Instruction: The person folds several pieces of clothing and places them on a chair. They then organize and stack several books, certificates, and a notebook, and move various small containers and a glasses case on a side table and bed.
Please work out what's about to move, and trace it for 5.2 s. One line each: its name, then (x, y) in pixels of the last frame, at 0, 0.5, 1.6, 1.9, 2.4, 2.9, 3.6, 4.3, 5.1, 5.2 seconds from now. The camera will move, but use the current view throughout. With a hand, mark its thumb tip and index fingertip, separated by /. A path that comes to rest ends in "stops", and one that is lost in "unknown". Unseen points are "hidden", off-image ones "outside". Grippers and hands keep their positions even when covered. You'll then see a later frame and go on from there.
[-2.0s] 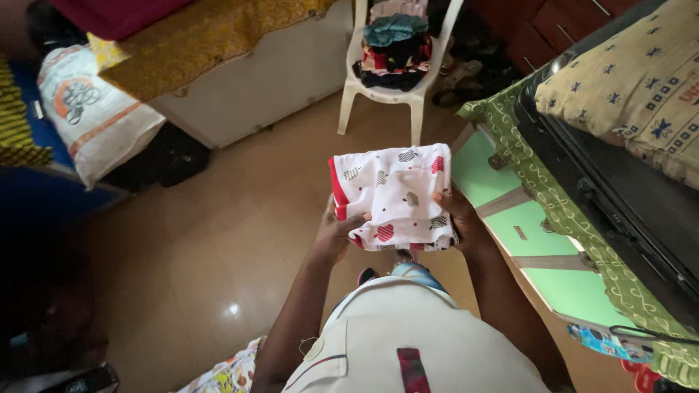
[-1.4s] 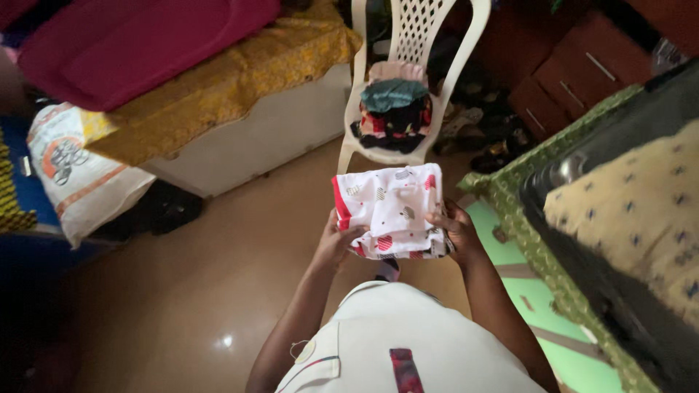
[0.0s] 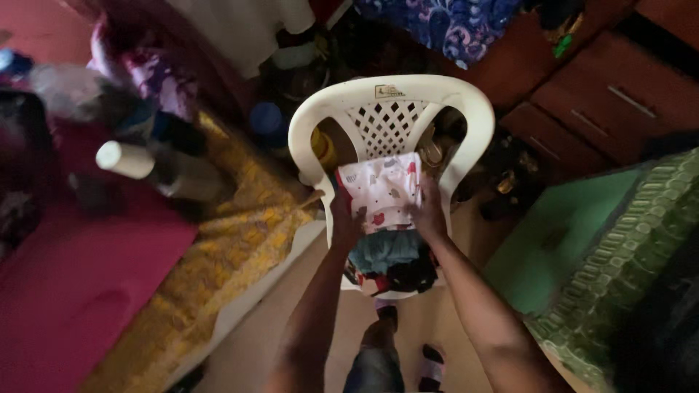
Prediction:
folded white patterned garment with red trim: (380, 192) (381, 183) (394, 208) (394, 208) (394, 208) hidden hidden hidden hidden hidden
left hand: (362, 206)/(345, 187) (376, 221)/(371, 203) outside outside outside outside outside unknown
right hand: (412, 199)/(426, 176) (408, 215)/(407, 200) outside outside outside outside outside unknown

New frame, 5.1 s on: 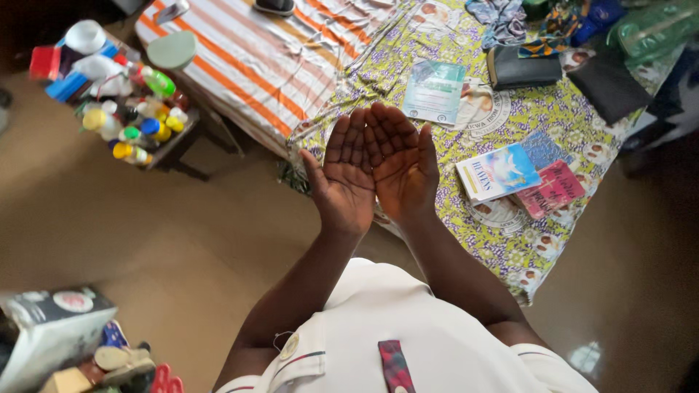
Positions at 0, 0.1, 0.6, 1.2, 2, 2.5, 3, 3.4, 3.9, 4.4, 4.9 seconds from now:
green and white booklet: (434, 92) (434, 92) (434, 92) (434, 92) (434, 92) (432, 90) (423, 121) (431, 122) (424, 130) (424, 129) (419, 126)
blue and white Open Heavens book: (498, 172) (498, 172) (498, 172) (498, 172) (498, 172) (498, 172) (498, 172) (498, 172) (501, 174) (485, 168) (425, 133)
left hand: (302, 153)/(346, 117) (300, 130)/(344, 98) (331, 87)/(372, 77) (385, 49)/(415, 49) (401, 114)/(400, 121) (411, 112)/(407, 107) (403, 111)/(402, 95) (412, 120)/(407, 116) (405, 122)/(403, 118) (406, 123)/(403, 120) (399, 127)/(401, 122)
right hand: (430, 129)/(391, 112) (424, 115)/(387, 96) (432, 101)/(406, 84) (458, 60)/(438, 53) (438, 114)/(441, 119) (438, 114)/(448, 117) (453, 131)/(453, 124) (451, 89)/(453, 78) (484, 173)/(512, 196) (478, 175)/(484, 177) (432, 144)/(437, 144)

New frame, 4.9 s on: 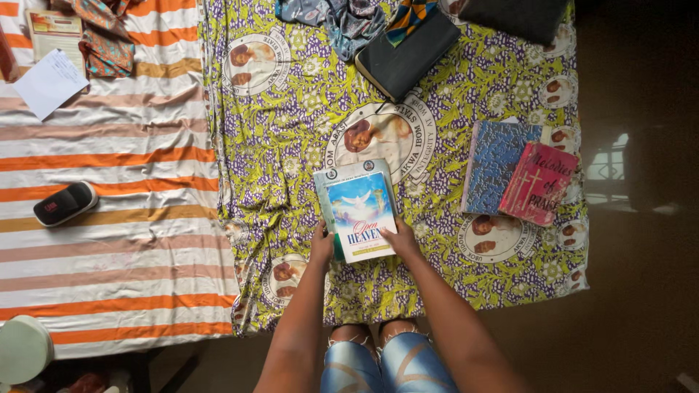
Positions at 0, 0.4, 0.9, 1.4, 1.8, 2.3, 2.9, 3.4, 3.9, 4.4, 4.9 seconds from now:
green and white booklet: (349, 210) (354, 211) (353, 214) (341, 223) (317, 256) (272, 321) outside outside outside outside outside
blue and white Open Heavens book: (363, 216) (373, 216) (418, 210) (420, 207) (420, 207) (420, 207) (420, 207) (420, 207) (420, 207) hidden hidden
left hand: (332, 233)/(328, 220) (330, 233)/(328, 223) (340, 236)/(335, 220) (313, 254)/(310, 231) (303, 305)/(293, 277) (276, 379)/(268, 360) outside outside outside outside outside
right hand: (382, 231)/(386, 221) (392, 226)/(395, 220) (422, 228)/(439, 208) (373, 237)/(369, 227) (360, 276)/(351, 254) (320, 322)/(310, 306) outside outside outside outside outside

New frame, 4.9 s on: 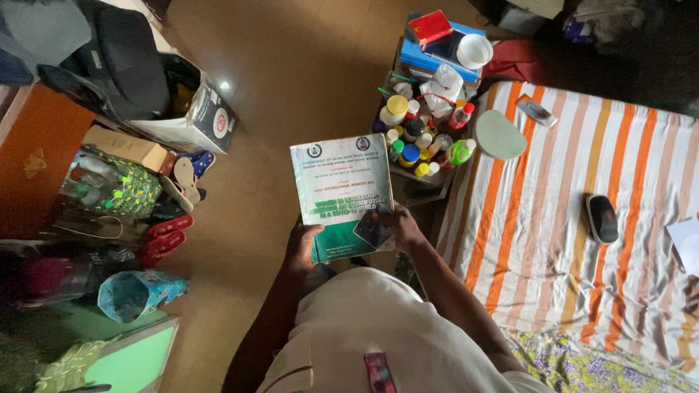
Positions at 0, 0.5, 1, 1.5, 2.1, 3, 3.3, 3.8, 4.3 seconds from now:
green and white booklet: (344, 196) (321, 150) (289, 96) (316, 56) outside outside outside outside outside
left hand: (321, 225)/(327, 212) (296, 177)/(301, 165) (260, 116)/(269, 105) (284, 67)/(294, 57) (317, 12)/(325, 8) outside outside outside outside
right hand: (374, 216)/(371, 207) (347, 171)/(345, 159) (311, 118)/(313, 108) (333, 82)/(337, 75) (362, 25)/(365, 18) outside outside outside outside

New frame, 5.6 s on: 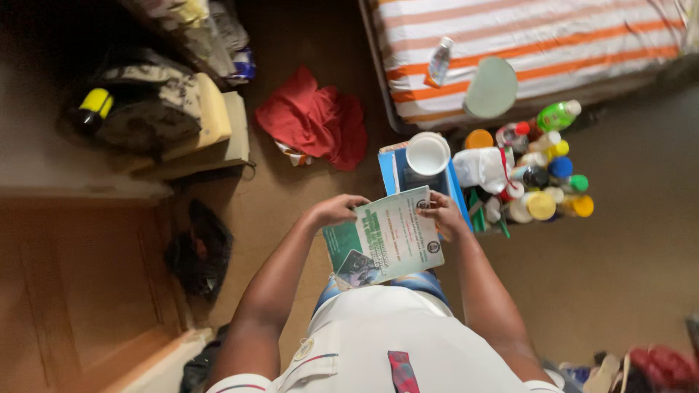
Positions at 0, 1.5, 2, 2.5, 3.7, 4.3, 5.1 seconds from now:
green and white booklet: (384, 237) (363, 235) (365, 234) (372, 228) (371, 227) (367, 221) (396, 211)
small red book: hidden (421, 215) (417, 216) (403, 223) (375, 225) (366, 219) (394, 208)
round white plastic container: (427, 153) (427, 153) (427, 153) (427, 153) (410, 192) (385, 215) (415, 215)
navy spiral notebook: (421, 177) (421, 177) (421, 177) (421, 177) (421, 177) (418, 180) (459, 199)
left hand: (356, 219)/(371, 205) (348, 237)/(346, 233) (350, 233)/(349, 233) (358, 226)/(358, 227) (363, 225)/(358, 223) (357, 219)/(354, 217) (385, 210)/(382, 206)
right hand: (418, 211)/(415, 194) (432, 230)/(445, 216) (423, 230)/(441, 207) (412, 232)/(412, 223) (426, 181)/(458, 173) (425, 185)/(444, 178) (472, 202)/(478, 192)

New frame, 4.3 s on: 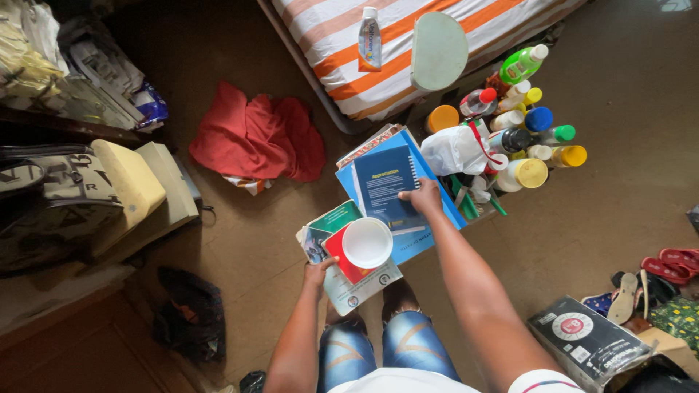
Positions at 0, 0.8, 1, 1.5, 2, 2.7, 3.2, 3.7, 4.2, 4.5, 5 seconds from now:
green and white booklet: (348, 259) (378, 237) (382, 232) (385, 228) (390, 223) stops
small red book: (347, 254) (373, 232) (377, 226) (376, 221) (377, 213) (368, 217) (366, 222) (377, 215) (399, 206) stops
round white plastic container: (367, 242) (399, 231) (399, 230) (398, 232) (401, 228) (396, 230) (396, 235) (402, 227) (409, 222) (406, 215) (405, 209)
navy spiral notebook: (390, 190) (440, 201) (439, 203) (427, 212) (427, 210) (417, 211) (413, 214) (400, 211) stops
left hand: (337, 258)/(334, 254) (364, 238)/(360, 232) (368, 235)/(364, 232) (373, 221)/(352, 214) (377, 218)/(334, 214) (369, 222)/(350, 227) (363, 222)/(360, 223) (370, 217)/(345, 212) (382, 220)/(375, 207) (379, 222)/(380, 214) (365, 224)/(349, 218)
right hand: (400, 195)/(418, 179) (458, 203)/(461, 189) (456, 204)/(458, 191) (445, 214)/(447, 203) (445, 212)/(449, 203) (435, 213)/(438, 202) (432, 216)/(434, 206) (422, 214)/(421, 204) (426, 210)/(418, 208) (435, 196)/(421, 202) (430, 186)/(423, 198)

